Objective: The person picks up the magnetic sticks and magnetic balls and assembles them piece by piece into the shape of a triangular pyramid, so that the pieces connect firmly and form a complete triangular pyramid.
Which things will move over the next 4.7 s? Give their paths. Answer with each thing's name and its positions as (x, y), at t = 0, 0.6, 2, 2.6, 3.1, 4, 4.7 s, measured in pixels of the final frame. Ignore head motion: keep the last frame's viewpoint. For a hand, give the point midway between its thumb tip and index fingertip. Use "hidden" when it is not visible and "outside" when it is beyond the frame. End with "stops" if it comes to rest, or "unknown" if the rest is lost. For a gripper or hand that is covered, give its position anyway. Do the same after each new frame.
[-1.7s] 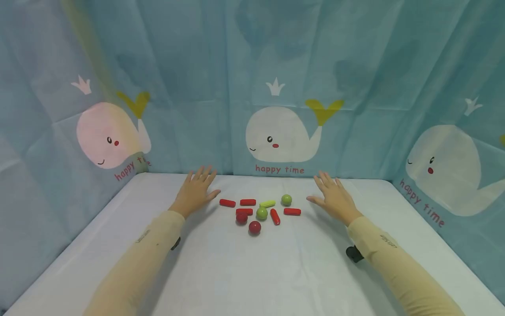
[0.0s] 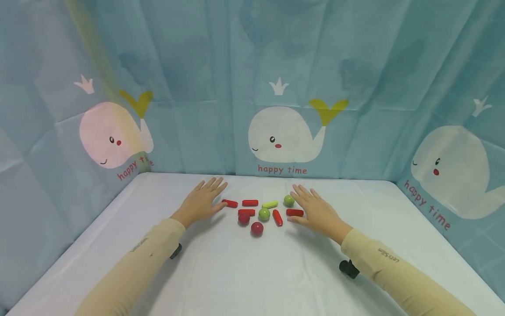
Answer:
left hand: (220, 195) (221, 198) (221, 199) (221, 198) (221, 200) (222, 205) (220, 205)
right hand: (286, 208) (274, 213) (253, 220) (253, 220) (249, 223) (251, 228) (254, 226)

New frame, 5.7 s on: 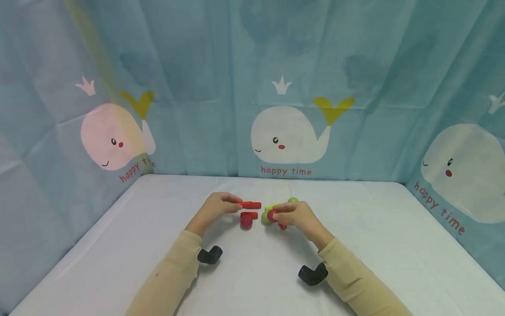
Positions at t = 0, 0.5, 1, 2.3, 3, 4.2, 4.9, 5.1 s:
red magnetic stick: (245, 205) (254, 209) (259, 211) (262, 210) (266, 207) stops
red magnetic ball: (273, 216) (275, 211) (274, 211) (275, 211) (279, 209) stops
red magnetic ball: (246, 222) (246, 222) (246, 222) (246, 222) (246, 222) (249, 223) (250, 216) (245, 212)
left hand: (236, 206) (245, 208) (250, 211) (252, 208) (241, 209) (249, 222) (245, 217) (243, 212)

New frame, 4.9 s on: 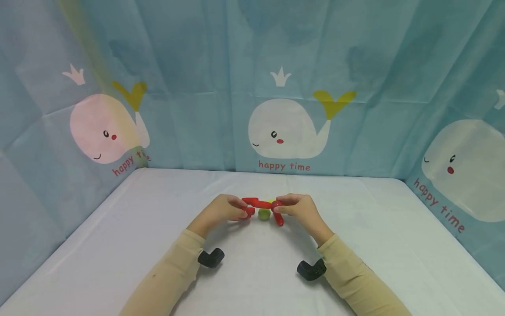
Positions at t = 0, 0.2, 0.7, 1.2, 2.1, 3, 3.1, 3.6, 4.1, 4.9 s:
red magnetic stick: (263, 205) (263, 205) (262, 206) (261, 207) (261, 209) (261, 208) (261, 209) (261, 212) (264, 218) (265, 221)
red magnetic ball: (277, 206) (276, 207) (277, 208) (276, 208) (275, 209) (275, 210) (276, 211) (275, 216) (281, 226) (281, 230)
red magnetic ball: (247, 212) (242, 208) (239, 205) (241, 205) (245, 206) (245, 206) (245, 206) (246, 207) (248, 212) (251, 214)
left hand: (241, 213) (239, 209) (234, 202) (236, 202) (238, 204) (237, 203) (238, 203) (240, 204) (244, 209) (247, 211)
right hand: (270, 204) (270, 204) (270, 206) (269, 207) (267, 207) (268, 209) (268, 210) (264, 216) (265, 222) (264, 224)

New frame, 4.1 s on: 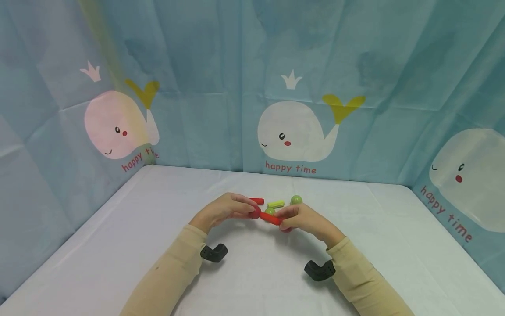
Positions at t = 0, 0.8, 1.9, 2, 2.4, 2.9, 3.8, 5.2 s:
red magnetic ball: (255, 212) (257, 214) (261, 206) (261, 205) (263, 203) stops
left hand: (251, 208) (254, 211) (243, 206) (243, 206) (246, 210) (245, 214) (237, 218) (244, 212)

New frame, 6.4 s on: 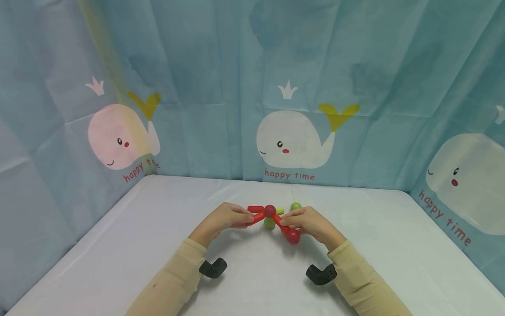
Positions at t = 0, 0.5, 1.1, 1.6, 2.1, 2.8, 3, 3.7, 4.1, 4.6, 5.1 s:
red magnetic stick: (279, 222) (284, 218) (291, 214) (292, 213) (291, 214) (284, 221) (283, 223) (275, 226) stops
red magnetic ball: (293, 236) (297, 232) (303, 227) (304, 226) (302, 227) (297, 234) (296, 235) (288, 237) stops
red magnetic ball: (270, 211) (274, 207) (282, 202) (283, 202) (282, 204) (275, 211) (273, 212) (266, 217) stops
red magnetic stick: (257, 219) (260, 214) (268, 208) (269, 207) (268, 209) (261, 218) (260, 220) (253, 223) stops
green magnetic ball: (270, 223) (270, 223) (270, 223) (272, 224) (259, 231) (246, 228) (247, 229) (239, 229) stops
left hand: (248, 219) (248, 213) (261, 218) (267, 221) (255, 230) (241, 226) (242, 226) (234, 228) stops
right hand: (276, 223) (281, 218) (288, 213) (289, 213) (288, 215) (281, 222) (279, 223) (274, 228) (275, 227) (284, 221) (280, 228)

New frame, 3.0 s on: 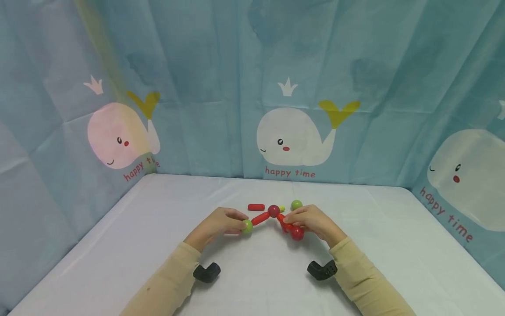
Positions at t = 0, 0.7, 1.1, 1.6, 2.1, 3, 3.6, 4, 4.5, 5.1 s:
red magnetic stick: (285, 227) (285, 227) (285, 227) (285, 227) (283, 220) (281, 218) (264, 233) (255, 237) stops
right hand: (280, 221) (275, 226) (276, 226) (285, 219) (281, 226) (282, 222) (264, 235) (256, 240) (253, 239) (281, 227)

